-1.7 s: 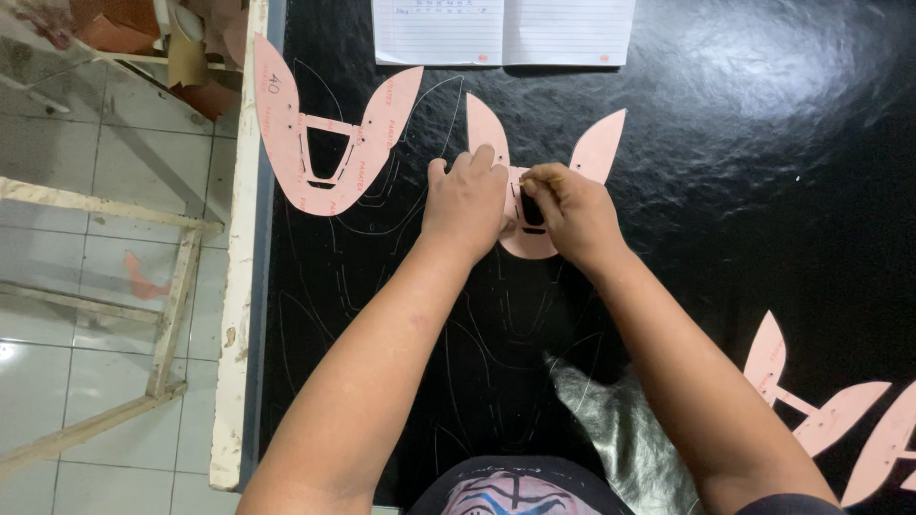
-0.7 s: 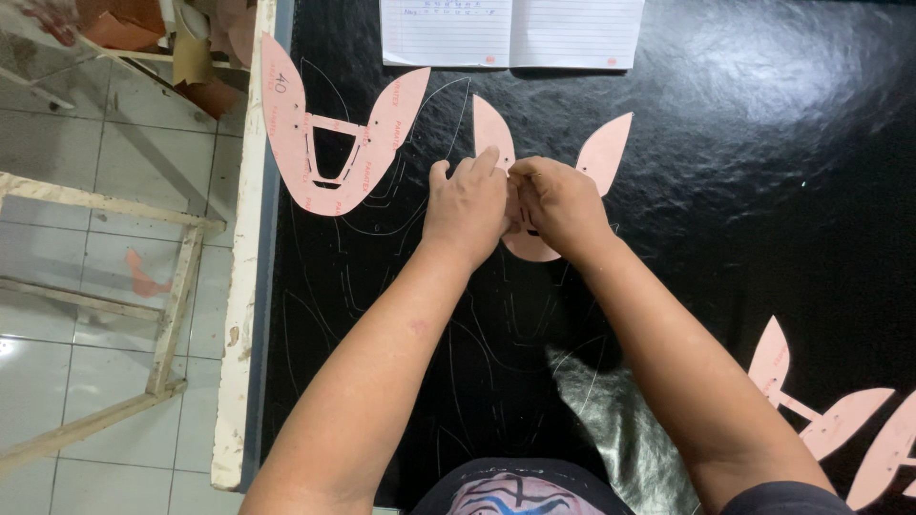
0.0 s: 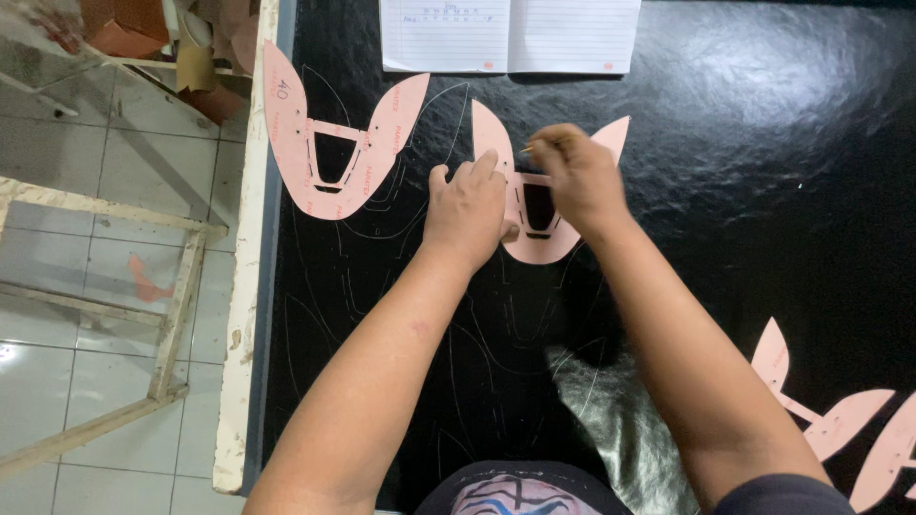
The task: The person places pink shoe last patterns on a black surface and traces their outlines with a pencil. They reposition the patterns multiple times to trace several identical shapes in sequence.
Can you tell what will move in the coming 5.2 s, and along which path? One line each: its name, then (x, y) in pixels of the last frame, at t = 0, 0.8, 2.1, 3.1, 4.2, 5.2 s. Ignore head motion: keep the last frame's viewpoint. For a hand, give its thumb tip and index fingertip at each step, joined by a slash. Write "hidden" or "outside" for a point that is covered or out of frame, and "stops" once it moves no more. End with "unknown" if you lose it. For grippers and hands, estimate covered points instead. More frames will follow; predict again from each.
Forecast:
pink shoe pattern: (541, 183) (541, 183) (542, 191) (533, 170) (647, 430) (647, 430)
thin yellow pencil: (527, 149) (591, 173) (580, 346) (571, 275) (543, 381) (608, 399)
left hand: (512, 229)/(496, 188) (516, 230)/(498, 192) (521, 257)/(518, 203) (509, 229)/(505, 181) (396, 396)/(376, 355) (509, 288)/(504, 236)
right hand: (539, 146)/(537, 145) (595, 166)/(600, 163) (557, 346)/(558, 337) (548, 271)/(548, 264) (532, 377)/(534, 372) (580, 424)/(594, 401)

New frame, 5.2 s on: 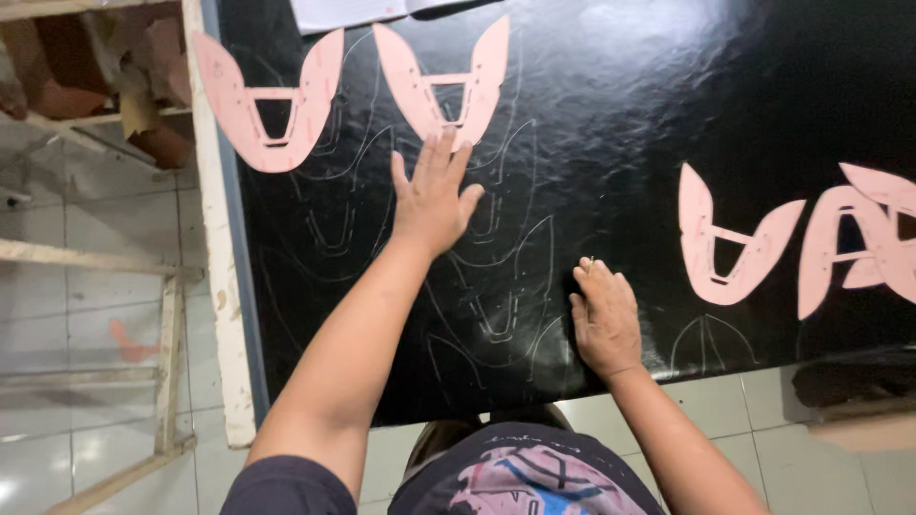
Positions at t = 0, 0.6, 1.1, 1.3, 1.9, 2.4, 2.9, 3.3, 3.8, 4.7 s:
pink shoe pattern: (731, 236) (731, 236) (696, 247) (680, 268) (643, 247) (643, 247) (643, 247) (630, 257) (624, 271) (709, 245)
thin yellow pencil: (590, 263) (774, 260) (738, 242) (729, 269) (678, 443) (729, 475) (751, 259) (738, 259) (717, 284) hidden
left hand: (478, 187)/(462, 140) (504, 325)/(483, 280) (576, 361)/(552, 319) (577, 356)/(555, 316) (582, 377)/(557, 325) outside/(579, 488) (634, 359)/(617, 333) (621, 296)/(617, 288) (670, 330)/(639, 294) (710, 356)/(699, 299)
right hand: (573, 296)/(578, 268) (762, 260)/(771, 258) (720, 253)/(757, 226) (720, 279)/(745, 246) (702, 462)/(681, 450) (725, 484)/(714, 466) (733, 272)/(726, 260) (729, 269)/(718, 258) (714, 301)/(690, 301) (782, 281)/(835, 270)

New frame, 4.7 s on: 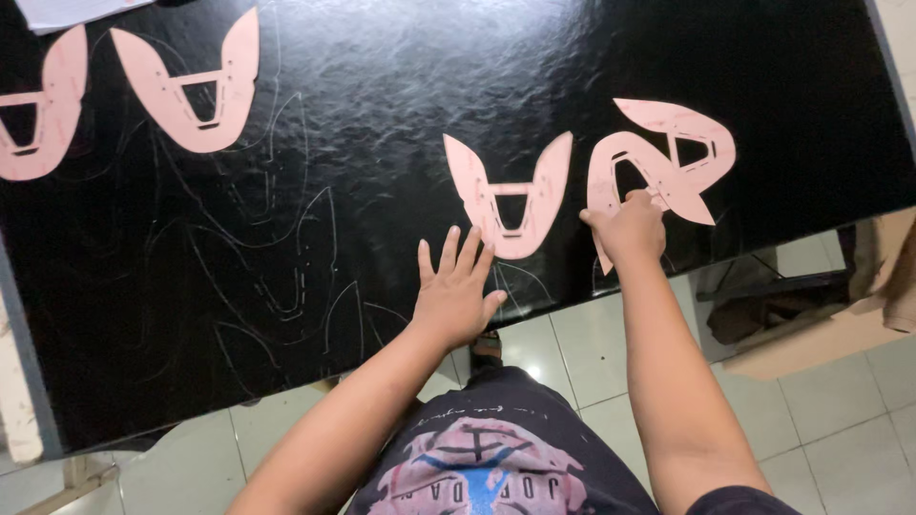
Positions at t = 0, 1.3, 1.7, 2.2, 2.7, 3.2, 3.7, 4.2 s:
pink shoe pattern: (510, 190) (521, 146) stops
pink shoe pattern: (633, 183) (458, 234) (436, 234) (426, 241) (424, 246) stops
thin yellow pencil: hidden hidden (492, 230) (488, 220) (490, 217) (493, 219) (484, 187) (485, 189)
left hand: (503, 297)/(488, 242) (402, 286)/(409, 272) (371, 291)/(355, 266) (392, 292)/(360, 247) (393, 296)/(359, 249) stops
right hand: (585, 216)/(631, 197) (446, 239)/(434, 230) (476, 239)/(481, 234) (471, 234)/(489, 192) (476, 247)/(481, 200) (479, 242)/(484, 209) (476, 210)/(477, 168) (477, 214)/(476, 171)

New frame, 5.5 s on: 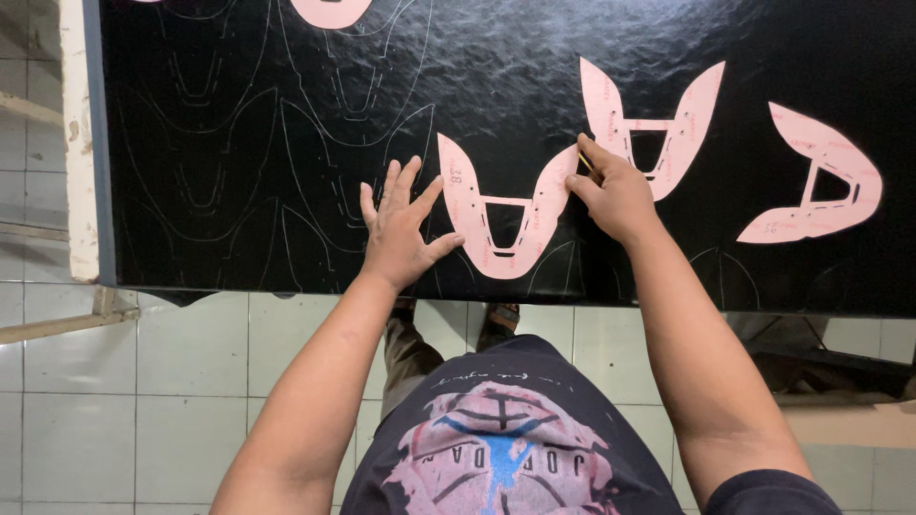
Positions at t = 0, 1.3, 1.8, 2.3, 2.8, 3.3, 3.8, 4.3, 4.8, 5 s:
thin yellow pencil: (587, 162) (588, 162) (588, 161) (586, 163) (489, 173) (456, 217) (439, 128) (442, 124) (493, 193) (494, 193)
left hand: (463, 243)/(441, 182) (463, 245)/(443, 186) (463, 245)/(444, 186) (465, 242)/(444, 183) (492, 256)/(460, 209) (496, 266)/(486, 258) (487, 227)/(485, 217) (484, 230)/(485, 214) (482, 246)/(482, 214) (484, 253)/(482, 216)
right hand: (571, 183)/(584, 137) (571, 184)/(584, 142) (570, 184)/(582, 140) (571, 183)/(584, 141) (493, 184)/(494, 177) (454, 217)/(458, 216) (437, 126)/(440, 129) (440, 122)/(447, 122) (497, 189)/(497, 185) (499, 190)/(496, 186)

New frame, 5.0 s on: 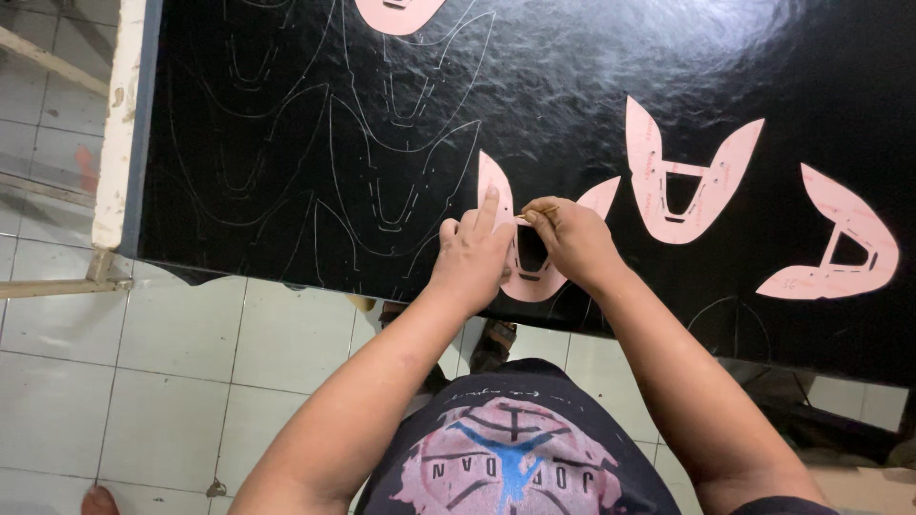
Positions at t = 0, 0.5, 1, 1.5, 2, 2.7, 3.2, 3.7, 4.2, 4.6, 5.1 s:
thin yellow pencil: (525, 216) (532, 223) (540, 273) (564, 233) (523, 256) (574, 224) (573, 227) (618, 180) (627, 174) (595, 241) (547, 308)
left hand: (505, 273)/(509, 237) (505, 275)/(507, 243) (505, 269)/(507, 237) (502, 265)/(508, 240) (505, 273)/(509, 238) (511, 250)/(546, 222) (514, 259)/(549, 226) (518, 254)/(554, 225) (528, 263)/(563, 221) (529, 268)/(564, 221) (511, 244)/(531, 206)
right hand: (531, 214)/(528, 209) (532, 227)/(531, 221) (540, 277)/(540, 273) (562, 236)/(564, 232) (525, 256)/(525, 253) (585, 222)/(578, 222) (575, 224)/(576, 221) (620, 174)/(619, 174) (628, 173)/(628, 172) (593, 246)/(595, 237) (554, 316)/(546, 302)

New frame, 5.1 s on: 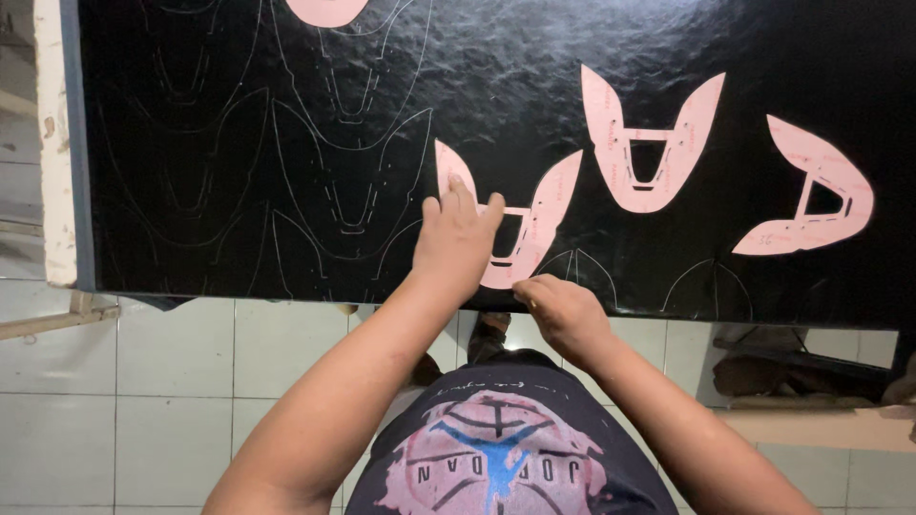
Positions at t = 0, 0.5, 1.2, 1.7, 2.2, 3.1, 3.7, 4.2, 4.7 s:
thin yellow pencil: (521, 295) (461, 259) (495, 231) (502, 268) (522, 262) (532, 244) (546, 227) (560, 211) (555, 212)
left hand: (478, 232)/(494, 191) (455, 224)/(464, 205) (456, 228)/(462, 203) (476, 256)/(464, 206) stops
right hand: (529, 302)/(519, 289) (468, 266)/(463, 258) (501, 236)/(498, 226) (508, 276)/(500, 264) (521, 271)/(519, 261) (532, 249)/(531, 241) (541, 230)/(540, 224) (554, 217)/(551, 211) (553, 215)/(552, 211)

